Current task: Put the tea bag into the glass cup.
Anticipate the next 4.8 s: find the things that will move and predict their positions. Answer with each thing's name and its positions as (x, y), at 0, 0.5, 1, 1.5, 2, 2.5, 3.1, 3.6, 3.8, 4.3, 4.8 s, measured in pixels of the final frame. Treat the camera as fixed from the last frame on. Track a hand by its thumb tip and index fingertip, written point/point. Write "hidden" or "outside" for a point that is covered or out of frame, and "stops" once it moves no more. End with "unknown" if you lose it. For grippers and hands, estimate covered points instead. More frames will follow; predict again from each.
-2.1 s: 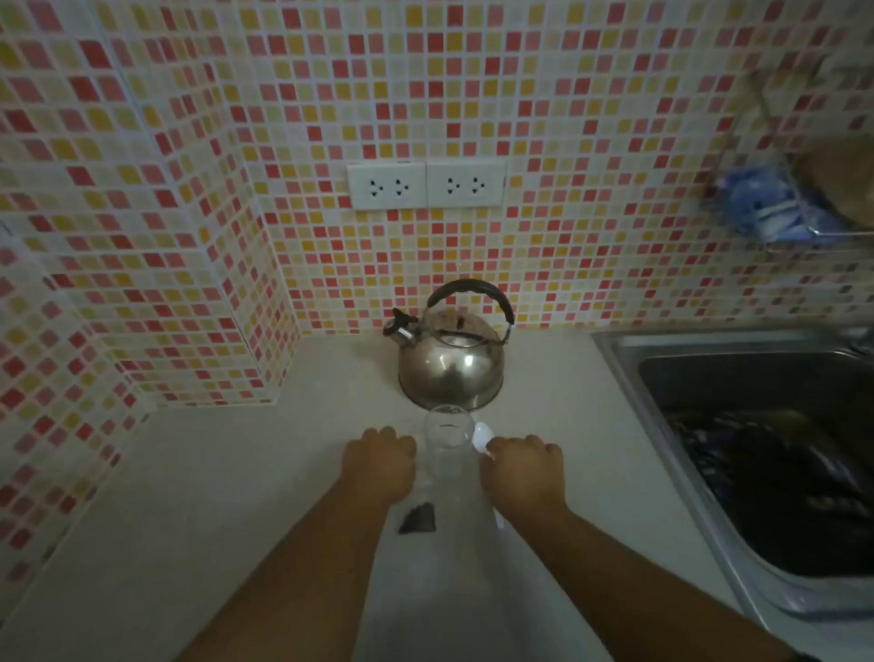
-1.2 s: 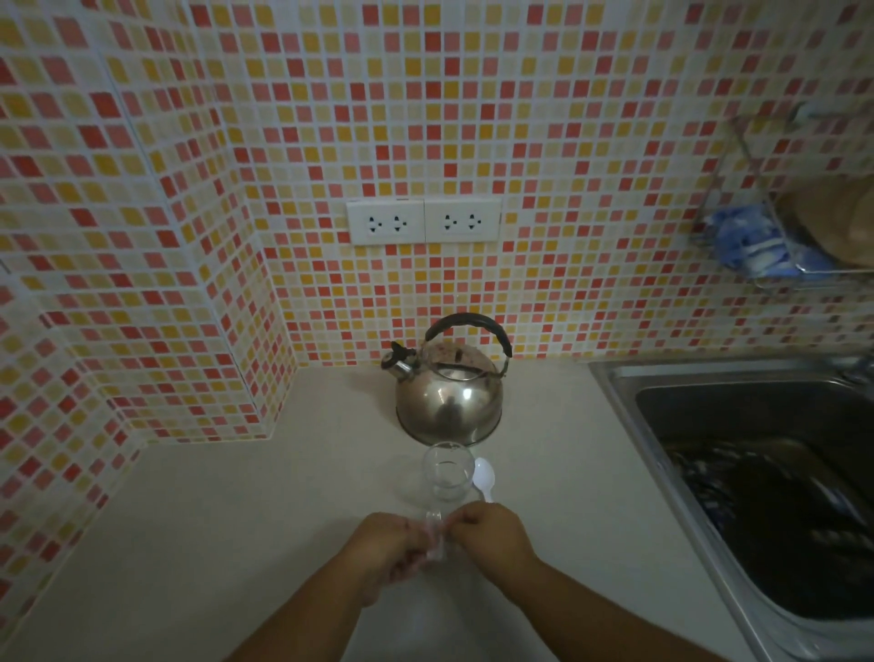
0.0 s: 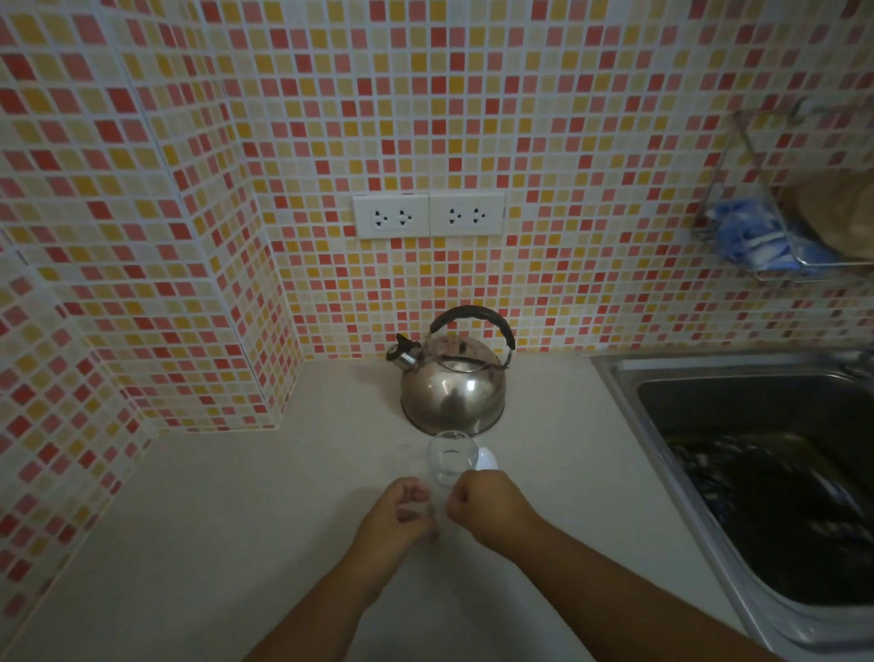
small clear tea packet: (427, 516) (412, 506) (430, 441) (458, 448) (458, 449) (453, 443) (451, 444) (455, 504) (452, 528) (457, 536) (458, 540)
left hand: (442, 524)/(433, 498) (428, 517)/(424, 486) (429, 443)/(437, 418) (442, 423)/(452, 419) (443, 422)/(454, 418) (442, 436)/(457, 418) (455, 434)/(457, 428) (443, 474)/(439, 482) (431, 507)/(440, 508) (441, 517)/(431, 503) (393, 352)/(387, 342)
right hand: (451, 494)/(457, 501) (453, 468)/(456, 460) (445, 472)/(463, 427) (450, 473)/(463, 433) (451, 474)/(461, 433) (449, 472)/(458, 431) (472, 426)/(469, 423) (465, 476)/(464, 481) (469, 510)/(467, 513) (478, 507)/(482, 511) (486, 351)/(496, 332)

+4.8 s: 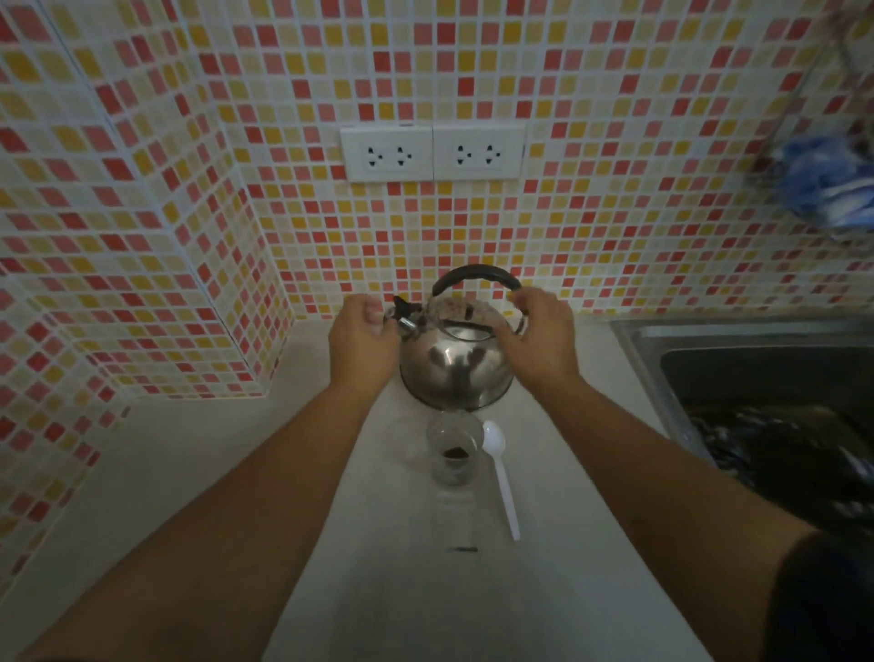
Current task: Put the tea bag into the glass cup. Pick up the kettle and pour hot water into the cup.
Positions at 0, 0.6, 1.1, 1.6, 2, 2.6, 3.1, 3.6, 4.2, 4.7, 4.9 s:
steel kettle with black handle: (456, 355) (455, 358) (477, 342) (555, 387) (571, 417) (578, 424) (582, 422) (584, 425) (578, 412) (518, 351) (491, 350)
left hand: (389, 320)/(382, 309) (410, 320)/(404, 306) (416, 294)/(419, 279) (455, 339)/(455, 317) (458, 382)/(460, 367) (459, 398)/(463, 384) (460, 395)/(463, 379) (462, 394)/(465, 378) (456, 366)/(464, 351) (446, 300)/(448, 292) (425, 300)/(422, 292)
right hand: (497, 320)/(509, 298) (478, 282)/(475, 259) (508, 245)/(485, 221) (568, 271)/(526, 253) (549, 319)/(505, 298) (543, 331)/(497, 315) (546, 322)/(498, 310) (545, 324)/(497, 309) (571, 294)/(529, 273) (555, 250)/(534, 217) (523, 257)/(507, 231)

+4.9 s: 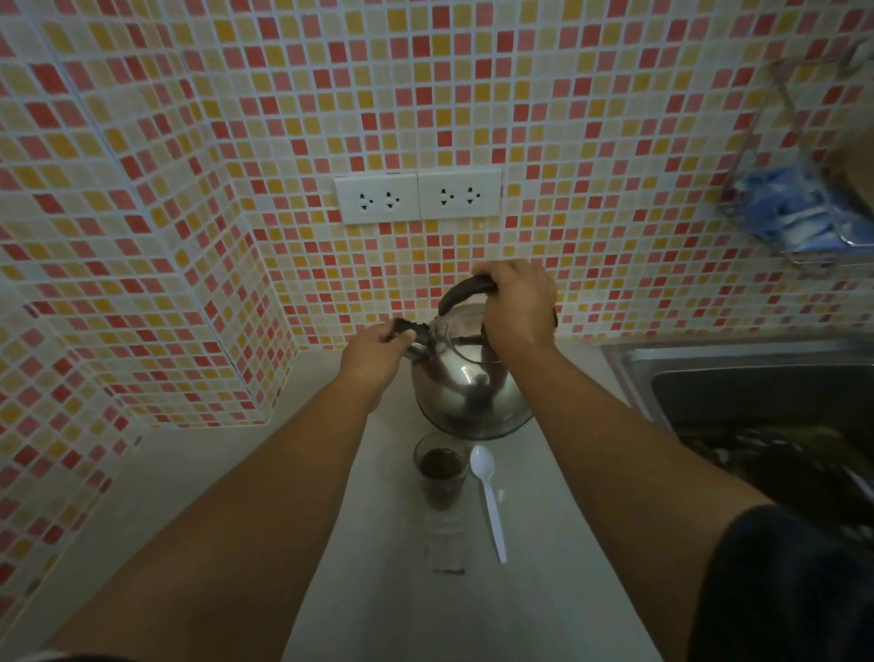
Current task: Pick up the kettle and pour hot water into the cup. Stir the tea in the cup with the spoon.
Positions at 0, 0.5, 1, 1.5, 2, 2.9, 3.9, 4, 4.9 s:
steel kettle with black handle: (472, 375) (447, 377) (441, 376) (440, 383) stops
white plastic spoon: (490, 500) (490, 500) (490, 500) (490, 500) (490, 500) (496, 505) (442, 443) stops
left hand: (410, 330)/(408, 322) (389, 343)/(387, 336) (383, 343)/(381, 338) (383, 344)/(380, 341) (386, 337)/(355, 332) (444, 478)/(427, 425) (449, 487)/(435, 433) stops
right hand: (498, 288)/(483, 265) (467, 303)/(454, 285) (455, 307)/(446, 289) (455, 312)/(449, 294) (453, 314)/(450, 287) (488, 492)/(501, 487) (439, 435)/(439, 416) (442, 436)/(443, 420) (438, 429)/(441, 434)

